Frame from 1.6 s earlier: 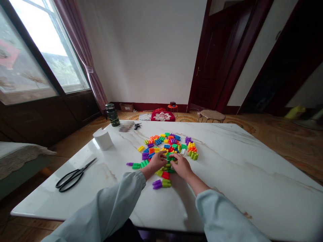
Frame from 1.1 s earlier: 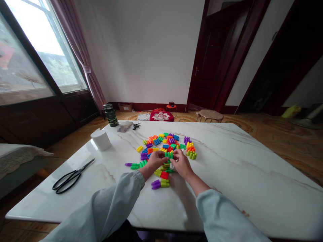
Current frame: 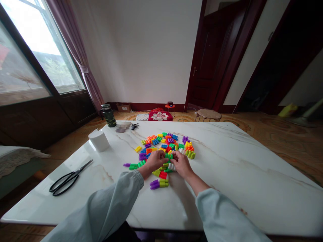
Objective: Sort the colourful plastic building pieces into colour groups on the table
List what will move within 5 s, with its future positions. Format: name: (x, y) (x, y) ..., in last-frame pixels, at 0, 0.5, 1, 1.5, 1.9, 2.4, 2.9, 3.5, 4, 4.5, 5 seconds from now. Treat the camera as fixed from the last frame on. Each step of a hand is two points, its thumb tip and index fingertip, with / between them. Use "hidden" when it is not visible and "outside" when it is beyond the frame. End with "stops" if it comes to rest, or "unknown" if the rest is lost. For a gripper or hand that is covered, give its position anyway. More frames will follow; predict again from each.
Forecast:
green building block: (169, 156) (197, 156) (193, 159) stops
green building block: hidden (165, 161) (165, 161) (165, 161) (165, 161) (167, 159) (171, 158) (193, 159) stops
white building block: (172, 166) (172, 166) (172, 166) (172, 166) (172, 166) (172, 166) (172, 166) (172, 166) (172, 166) (172, 164) (173, 156)
left hand: (168, 160)/(165, 159) (163, 163)/(159, 165) (161, 162)/(158, 165) (156, 165)/(162, 160) (159, 163)/(162, 158) (173, 159)/(166, 165) (173, 162)/(168, 160) (160, 161)/(162, 160) (162, 167)/(163, 162) (164, 171)/(167, 159) (167, 159)/(168, 156)
right hand: (171, 160)/(170, 157) (199, 158)/(199, 155) (197, 161)/(196, 158) (194, 155)/(195, 155) (177, 158)/(175, 157) (171, 163)/(167, 156) (171, 162)/(169, 159) (197, 161)/(196, 160) (194, 158)/(195, 157) (175, 168)/(170, 161) (173, 156)/(175, 154)

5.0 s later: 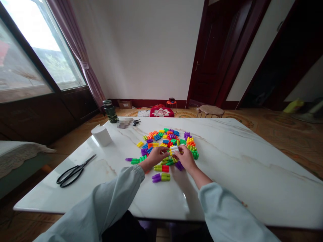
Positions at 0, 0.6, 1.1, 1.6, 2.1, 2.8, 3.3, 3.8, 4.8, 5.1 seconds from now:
white building block: (174, 150) (173, 154) (172, 156) (196, 151) (195, 158) hidden hidden hidden hidden (194, 157)
white building block: (182, 146) (182, 146) (182, 146) (182, 146) (182, 146) (182, 146) (181, 145) (180, 145) (177, 154) (200, 149)
left hand: (168, 153)/(169, 150) (169, 156)/(169, 155) (169, 156)/(169, 156) (166, 160)/(167, 157) (163, 161)/(164, 159) (162, 162)/(166, 158) (168, 167)/(169, 151) (166, 176)/(168, 153) (177, 157)/(176, 159) (173, 159)/(174, 155)
right hand: (175, 150)/(176, 149) (172, 156)/(171, 155) (172, 158)/(172, 157) (197, 154)/(198, 152) (198, 159)/(197, 157) (175, 167)/(178, 155) (181, 150)/(178, 146) (182, 145)/(180, 142) (175, 153)/(177, 153) (198, 150)/(200, 151)

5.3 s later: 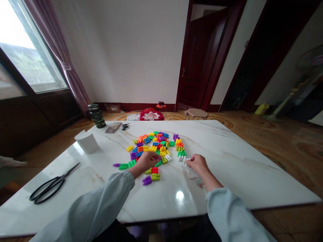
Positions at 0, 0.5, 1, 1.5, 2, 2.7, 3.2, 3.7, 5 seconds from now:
right hand: (187, 161)/(190, 163) (184, 160)/(185, 161) (183, 161)/(185, 160) (183, 160)/(185, 160) (183, 160)/(185, 158) (185, 155)/(184, 154) (190, 147)/(189, 142) (186, 154)/(183, 145) (185, 155)/(183, 149)

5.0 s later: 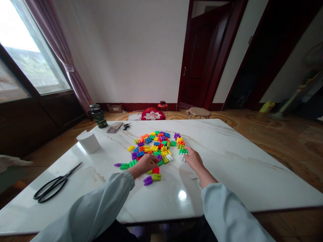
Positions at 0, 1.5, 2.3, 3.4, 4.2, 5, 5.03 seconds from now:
white building block: (170, 157) (170, 157) hidden (170, 154) (193, 155) hidden hidden

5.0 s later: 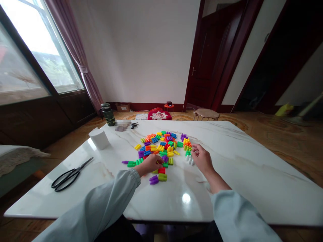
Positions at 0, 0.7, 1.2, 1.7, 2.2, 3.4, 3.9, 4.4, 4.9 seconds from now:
blue building block: (163, 144) (163, 144) (164, 144) (157, 141) (156, 142) (157, 145) (169, 155) (205, 162) (193, 165)
left hand: (161, 167)/(164, 165) (156, 148)/(160, 144) (162, 147)/(166, 144) (154, 144)/(159, 142) (155, 143)/(158, 141) (157, 149)/(158, 143) (166, 157)/(170, 156) (158, 153)/(155, 156) (150, 159)/(150, 152)
right hand: (193, 153)/(190, 147) (178, 175)/(174, 169) (178, 176)/(174, 171) (177, 177)/(174, 172) (177, 178)/(176, 175) (176, 178)/(174, 175) (171, 163)/(169, 155) (207, 161)/(206, 160) (197, 166)/(194, 164)

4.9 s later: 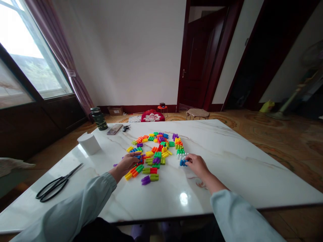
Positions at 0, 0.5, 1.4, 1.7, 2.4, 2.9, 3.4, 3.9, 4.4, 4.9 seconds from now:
blue building block: (138, 159) (148, 156) (168, 154) (194, 156) (189, 160) stops
left hand: (141, 160)/(141, 153) (154, 159)/(152, 161) (167, 160)/(168, 163) (160, 171)/(163, 168) (158, 172)/(161, 170) (146, 158)/(150, 158) (152, 164)/(154, 164) (151, 167)/(154, 166) (156, 168)/(161, 161) (154, 163)/(159, 159)
right hand: (187, 163)/(185, 161) (177, 156)/(176, 154) (169, 154)/(169, 152) (195, 156)/(195, 154) (193, 161)/(191, 157) (182, 174)/(182, 172) (181, 171)/(180, 167) (180, 172)/(179, 169) (177, 175)/(176, 170) (175, 176)/(173, 172)

